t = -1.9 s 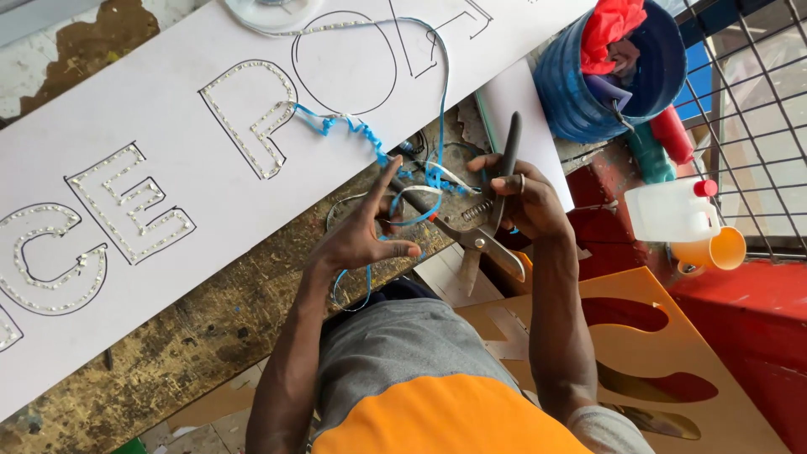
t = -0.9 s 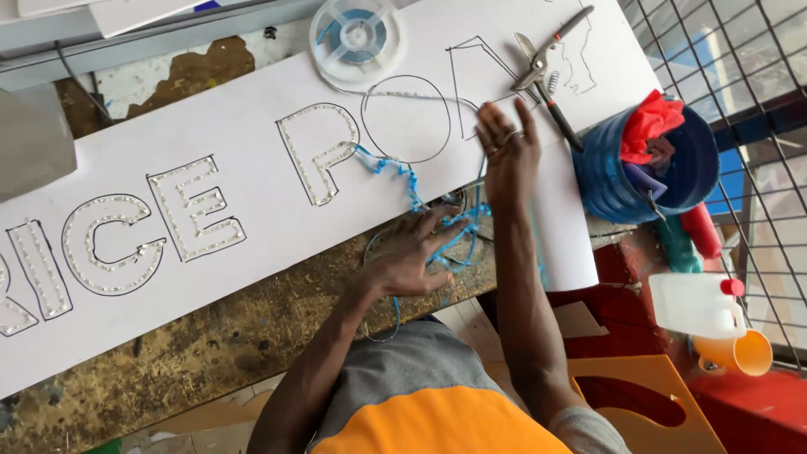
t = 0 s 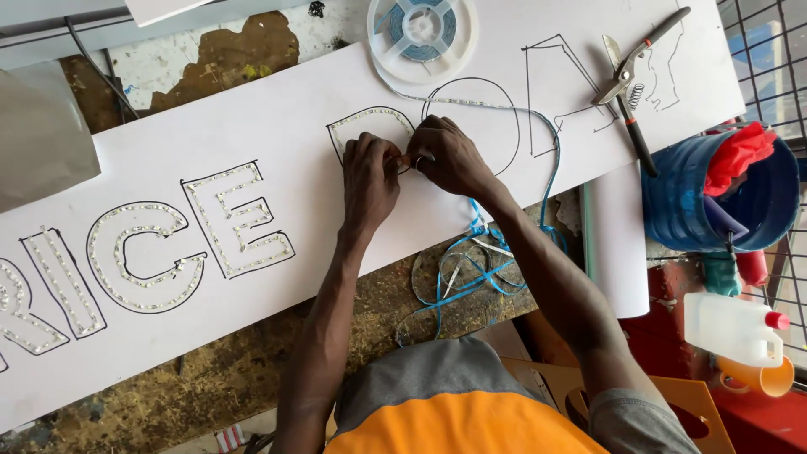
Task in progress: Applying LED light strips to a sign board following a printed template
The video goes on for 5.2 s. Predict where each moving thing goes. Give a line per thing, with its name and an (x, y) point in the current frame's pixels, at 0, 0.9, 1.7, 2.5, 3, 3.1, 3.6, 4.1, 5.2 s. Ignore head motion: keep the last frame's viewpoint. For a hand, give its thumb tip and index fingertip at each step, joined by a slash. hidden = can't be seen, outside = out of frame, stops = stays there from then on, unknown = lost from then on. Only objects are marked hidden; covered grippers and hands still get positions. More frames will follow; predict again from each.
white LED light strip: (414, 161) (406, 144) (412, 108) (397, 126) (403, 113) (403, 115) (390, 108) (379, 107) (376, 105)
curly blue backing tape: (477, 221) (456, 196) (499, 153) (498, 181) stops
left hand: (397, 161)/(396, 160) (379, 179)/(400, 158) (397, 138)/(393, 119) (404, 120)/(389, 87) (412, 118)/(403, 73) (411, 116)/(397, 73) (387, 110)/(378, 71) (373, 92)/(347, 51) (364, 100)/(347, 65)
right hand: (410, 161)/(407, 157) (409, 137)/(399, 133) (507, 38)/outside (416, 180)/(399, 158) (411, 180)/(401, 143) (411, 184)/(400, 147) (408, 180)/(399, 138) (405, 171)/(395, 133) (398, 135)/(395, 120)

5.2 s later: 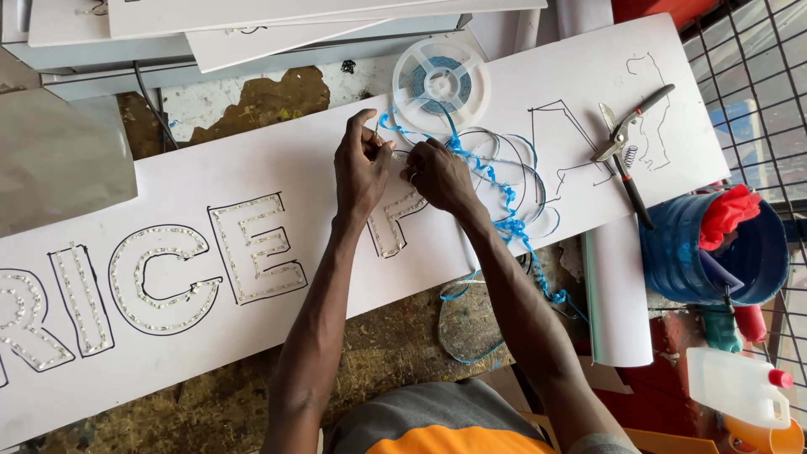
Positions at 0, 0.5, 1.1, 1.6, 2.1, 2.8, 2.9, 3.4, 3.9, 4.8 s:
white LED light strip: (396, 149) (391, 155) (389, 161) (385, 160) (377, 164) (370, 164) (369, 166) (382, 171) (382, 180) (371, 182)
curly blue backing tape: (509, 224) (509, 224) (509, 224) (509, 224) (509, 224) (509, 224) (509, 224) (498, 224) (490, 197) (497, 221)
left hand: (386, 144)/(374, 113) (381, 160)/(370, 135) (373, 163)/(360, 141) (374, 168)/(365, 148) (372, 171)/(358, 151) (366, 172)/(340, 140) (370, 177)/(345, 139) (366, 179)/(372, 170) (366, 180)/(369, 178) (365, 175)/(369, 178)
right hand: (414, 177)/(411, 164) (420, 178)/(411, 173) (426, 202)/(398, 172) (418, 203)/(397, 167) (413, 199)/(383, 170) (405, 177)/(384, 141) (396, 170)/(369, 125) (466, 157)/(444, 149) (464, 190)/(458, 163) (389, 217)/(371, 190)

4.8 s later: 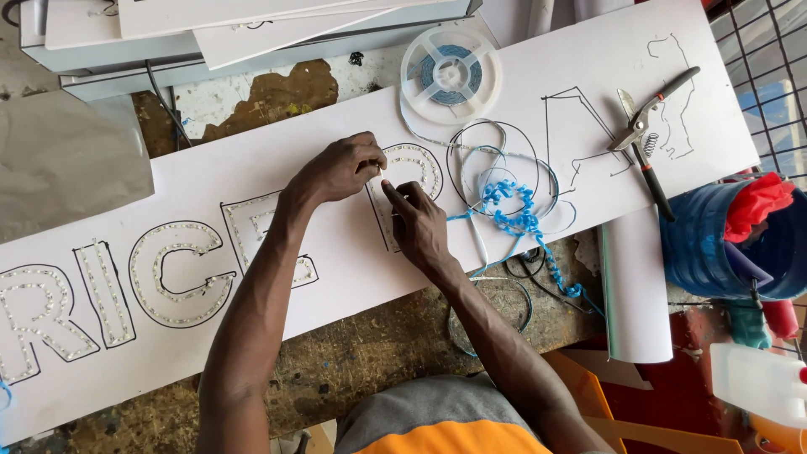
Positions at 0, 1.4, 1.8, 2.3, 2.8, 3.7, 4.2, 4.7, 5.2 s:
white LED light strip: (382, 175) (387, 169) (383, 177) (382, 179) (378, 182) (382, 184) (383, 187) (393, 204) (434, 233)
left hand: (376, 169)/(380, 172) (385, 173)/(392, 154) (384, 152)/(380, 158) (375, 166)/(383, 165) (379, 171)/(383, 167) (382, 166)/(380, 165) (387, 183)/(381, 164) (390, 200)/(383, 167) (417, 190)/(409, 160)
right hand: (401, 210)/(382, 183) (397, 217)/(377, 197) (399, 215)/(389, 188) (401, 213)/(393, 191) (402, 212)/(392, 194) (398, 221)/(391, 199) (403, 225)/(392, 200) (411, 232)/(408, 219) (451, 239)/(446, 216)

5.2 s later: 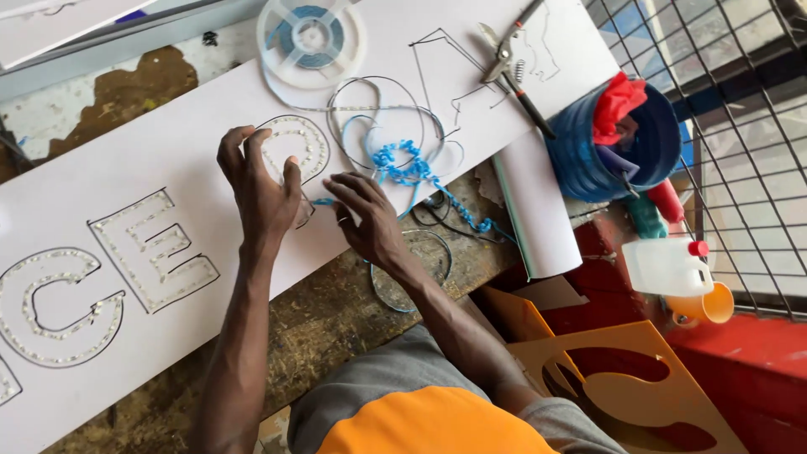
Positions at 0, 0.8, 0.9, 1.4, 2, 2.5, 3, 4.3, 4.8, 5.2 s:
metal shears with black and orange handles: (504, 58) (444, 67) (421, 84) (366, 144) (423, 155) (414, 122) (362, 171) (327, 143) stops
white LED light strip: (303, 199) (311, 184) (311, 184) (311, 184) (311, 184) (291, 200) (294, 196) (274, 172) stops
left hand: (292, 164)/(271, 135) (421, 107)/(390, 48) (397, 105)/(385, 52) (335, 180)/(349, 185) (387, 174)/(395, 158) (305, 198)/(278, 205) (292, 200)/(287, 200) (284, 186)/(288, 185) (284, 189)/(284, 186) (282, 189)/(281, 186)
right hand: (338, 205)/(323, 183) (468, 120)/(460, 101) (456, 135)/(438, 123) (378, 175)/(375, 172) (378, 241)/(358, 193) (408, 203)/(389, 150) (408, 169)/(397, 145) (369, 126)/(381, 144) (368, 144)/(371, 149) (359, 144)/(362, 141)

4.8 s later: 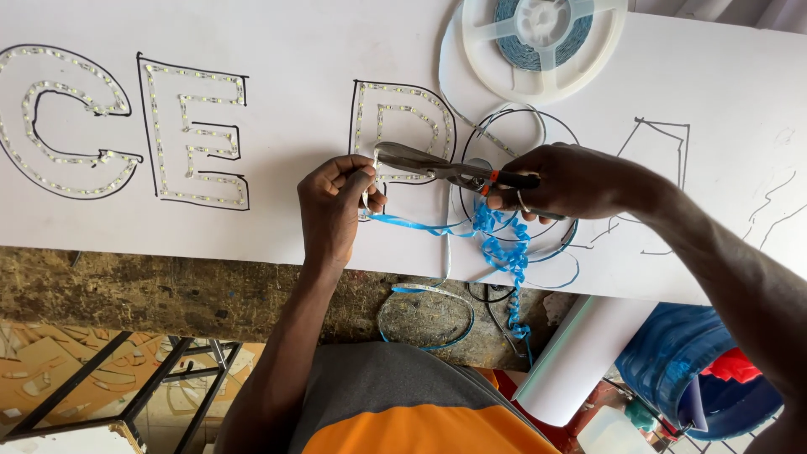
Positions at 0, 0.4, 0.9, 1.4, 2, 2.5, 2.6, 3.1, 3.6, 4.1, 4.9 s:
metal shears with black and orange handles: (451, 170) (449, 172) (444, 171) (440, 171) (486, 158) (485, 195) (472, 225) (444, 345) (586, 247) (637, 268) (630, 270)
white LED light strip: (376, 161) (374, 164) (372, 167) (369, 169) (365, 199) (373, 221) (355, 228) (221, 254) (266, 312) (389, 323) (316, 308)
curly blue backing tape: (502, 240) (502, 240) (502, 240) (502, 240) (502, 240) (502, 240) (470, 251) (417, 290) (436, 306) (458, 286) (384, 316)
left hand: (371, 173)/(374, 166) (369, 171)/(371, 161) (372, 172)/(372, 163) (371, 173)/(372, 163) (363, 178)/(373, 139) (368, 214)/(378, 174) (357, 221)/(364, 172) (255, 246)/(187, 202) (285, 287)/(209, 239) (397, 296)/(413, 270) (323, 306)/(297, 245)
right hand: (494, 206)/(491, 197) (486, 205)/(490, 187) (490, 203)/(490, 177) (493, 201)/(490, 179) (523, 220)/(529, 205) (486, 270)/(493, 254) (473, 307)/(493, 256) (438, 389)/(474, 324) (537, 297)/(606, 296) (549, 310)/(648, 311) (399, 249)/(381, 218)

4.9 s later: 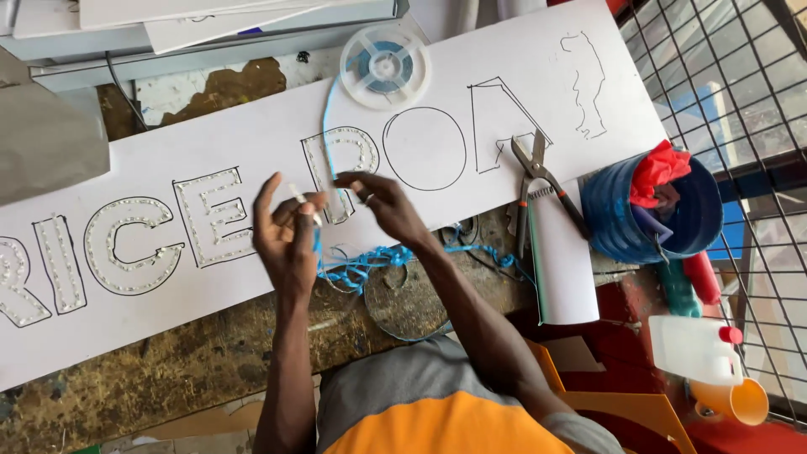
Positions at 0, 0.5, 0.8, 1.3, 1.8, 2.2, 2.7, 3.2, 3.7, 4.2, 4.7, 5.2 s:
white LED light strip: (303, 199) (424, 221) (407, 218) (399, 154) (389, 161) (395, 166) stops
curly blue backing tape: (376, 260) (425, 270) (437, 279) stops
left hand: (310, 208)/(281, 176) (443, 236)/(452, 218) (419, 190)/(421, 183) (394, 138)/(394, 138) (389, 142)/(389, 144) (384, 145)/(385, 145) (396, 163)/(391, 146) (396, 165)/(389, 139) (391, 157)/(387, 141) (390, 157)/(386, 151) (387, 149)/(388, 137) (382, 148)/(382, 147)
right hand: (350, 184)/(334, 176) (600, 147)/(602, 151) (505, 166)/(503, 135) (401, 165)/(403, 151) (396, 172)/(394, 164) (408, 182)/(401, 173) (419, 191)/(420, 194) (426, 205)/(418, 190) (430, 208)/(419, 194) (428, 205)/(419, 196) (424, 202)/(417, 197) (430, 210)/(418, 199)

